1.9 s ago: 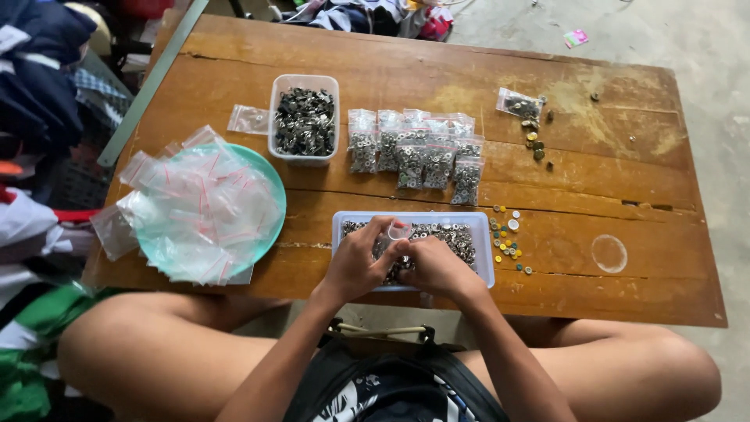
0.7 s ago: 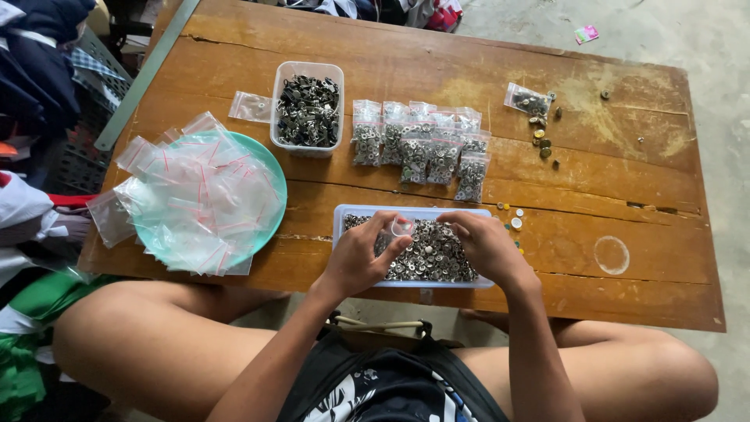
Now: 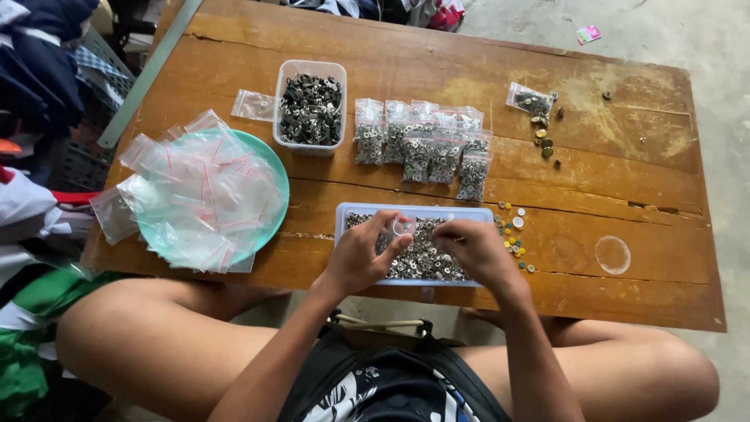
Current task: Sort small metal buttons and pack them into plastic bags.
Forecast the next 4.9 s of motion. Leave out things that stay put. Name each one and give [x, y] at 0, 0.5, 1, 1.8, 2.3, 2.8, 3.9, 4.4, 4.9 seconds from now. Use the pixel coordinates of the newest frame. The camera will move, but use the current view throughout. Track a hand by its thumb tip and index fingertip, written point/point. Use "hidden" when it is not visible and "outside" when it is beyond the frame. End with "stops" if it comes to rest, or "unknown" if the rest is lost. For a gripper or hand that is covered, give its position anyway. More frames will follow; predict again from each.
left hand: [412, 241]/[406, 222] [415, 248]/[410, 228] [417, 255]/[416, 230] [418, 252]/[414, 229] [417, 251]/[413, 228] [402, 229]/[401, 214] stops
right hand: [438, 244]/[430, 234] [453, 231]/[440, 218] [435, 241]/[421, 228] [448, 234]/[444, 218] [439, 231]/[428, 219] [392, 265]/[380, 241] [446, 245]/[432, 223] [393, 239]/[395, 237] [400, 253]/[398, 248]

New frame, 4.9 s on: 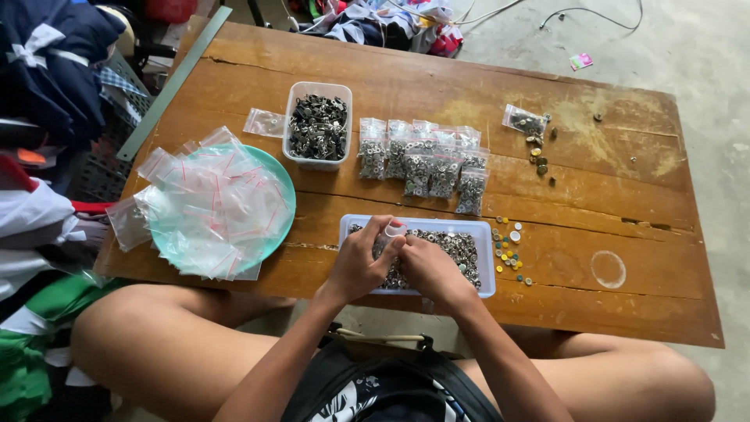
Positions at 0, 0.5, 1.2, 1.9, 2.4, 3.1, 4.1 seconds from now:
left hand: [403, 240]/[400, 227] [405, 242]/[400, 228] [416, 260]/[410, 238] [413, 266]/[414, 241] [414, 265]/[407, 241] [414, 271]/[412, 257] [419, 270]/[401, 263]
right hand: [401, 264]/[399, 259] [411, 262]/[407, 260] [432, 241]/[425, 232] [426, 249]/[416, 237] [429, 253]/[417, 239] [422, 255]/[413, 247] [419, 254]/[407, 248]

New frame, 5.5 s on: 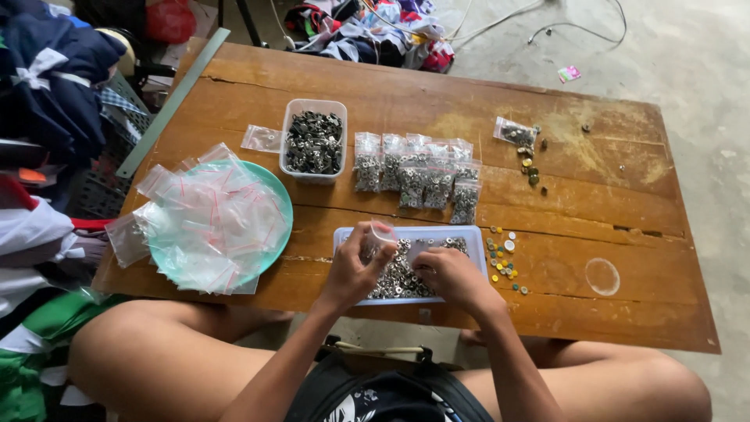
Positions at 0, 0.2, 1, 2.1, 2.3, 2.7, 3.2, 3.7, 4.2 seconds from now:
left hand: [402, 250]/[391, 233] [402, 251]/[390, 241] [408, 261]/[401, 246] [409, 259]/[399, 251] [413, 265]/[404, 250] [419, 277]/[413, 254] [415, 274]/[412, 259] [403, 253]/[395, 238] [399, 251]/[393, 238]
right hand: [419, 273]/[414, 270] [425, 261]/[421, 257] [423, 267]/[418, 260] [415, 272]/[415, 267] [429, 266]/[423, 259] [435, 263]/[428, 251] [438, 258]/[428, 253] [438, 265]/[425, 260] [410, 278]/[404, 276]

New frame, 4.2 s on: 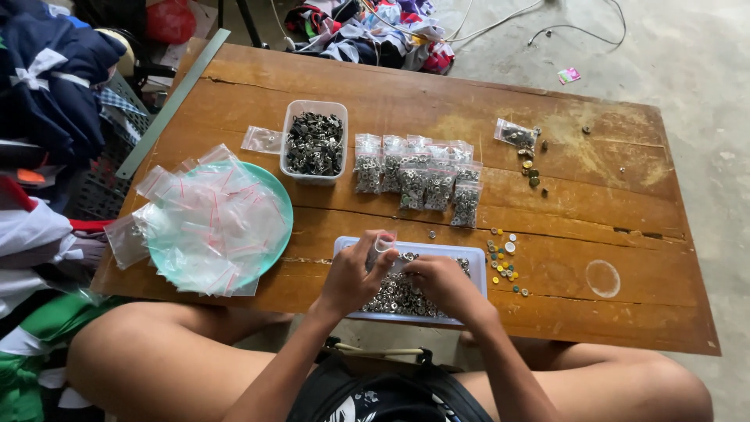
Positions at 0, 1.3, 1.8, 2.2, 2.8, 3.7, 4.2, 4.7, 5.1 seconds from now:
left hand: [398, 254]/[392, 240] [417, 276]/[412, 257] [419, 280]/[415, 258] [418, 280]/[414, 260] [406, 263]/[406, 250] [371, 226]/[375, 219] [369, 226]/[373, 222] [369, 227]/[373, 223] [377, 233]/[378, 227]
right hand: [409, 280]/[403, 278] [448, 261]/[432, 250] [433, 262]/[425, 252] [427, 264]/[417, 255] [424, 252]/[416, 248] [373, 277]/[369, 275] [360, 279]/[361, 282] [363, 274]/[364, 276] [375, 282]/[374, 280]

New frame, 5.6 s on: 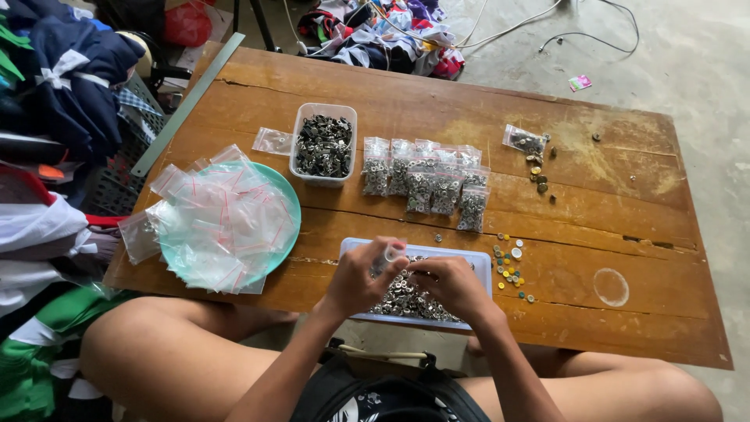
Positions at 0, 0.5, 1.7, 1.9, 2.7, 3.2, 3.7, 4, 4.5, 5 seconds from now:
left hand: [408, 263]/[404, 249] [413, 271]/[409, 258] [417, 283]/[413, 269] [420, 292]/[417, 268] [415, 285]/[424, 253] [417, 292]/[415, 270] [422, 293]/[416, 276] [426, 296]/[415, 284] [413, 269]/[406, 252] [414, 277]/[407, 261]
right hand: [415, 281]/[406, 274] [417, 282]/[413, 272] [434, 261]/[427, 250] [432, 269]/[417, 260] [420, 267]/[417, 265] [426, 266]/[417, 265] [426, 274]/[417, 280] [419, 285]/[409, 287] [425, 286]/[421, 267] [420, 289]/[417, 283]

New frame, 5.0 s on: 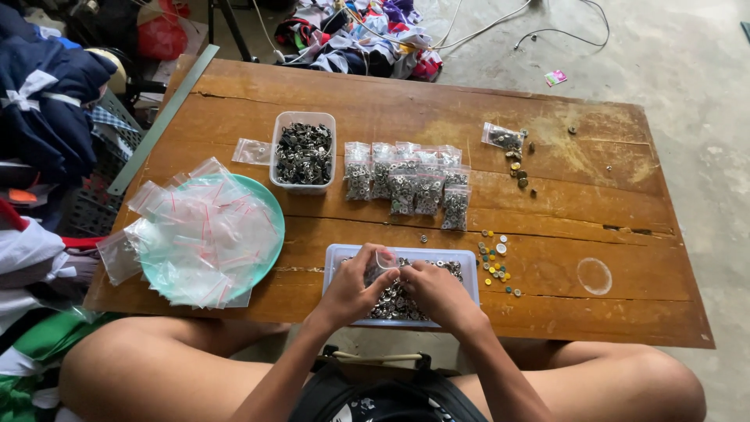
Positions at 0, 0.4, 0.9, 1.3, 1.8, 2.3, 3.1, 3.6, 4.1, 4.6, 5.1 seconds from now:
left hand: [400, 274]/[392, 258] [402, 282]/[402, 266] [403, 290]/[402, 272] [404, 299]/[405, 282] [409, 302]/[404, 284] [408, 302]/[403, 284] [411, 300]/[406, 282] [412, 292]/[403, 276] [405, 274]/[397, 260] [396, 260]/[384, 246] [392, 258]/[379, 245]
right hand: [408, 286]/[404, 281] [407, 284]/[404, 284] [413, 279]/[407, 270] [413, 286]/[400, 275] [415, 285]/[398, 277] [414, 283]/[399, 273] [415, 272]/[404, 264] [406, 270]/[387, 261] [431, 258]/[418, 248] [400, 280]/[402, 275] [410, 285]/[405, 276]

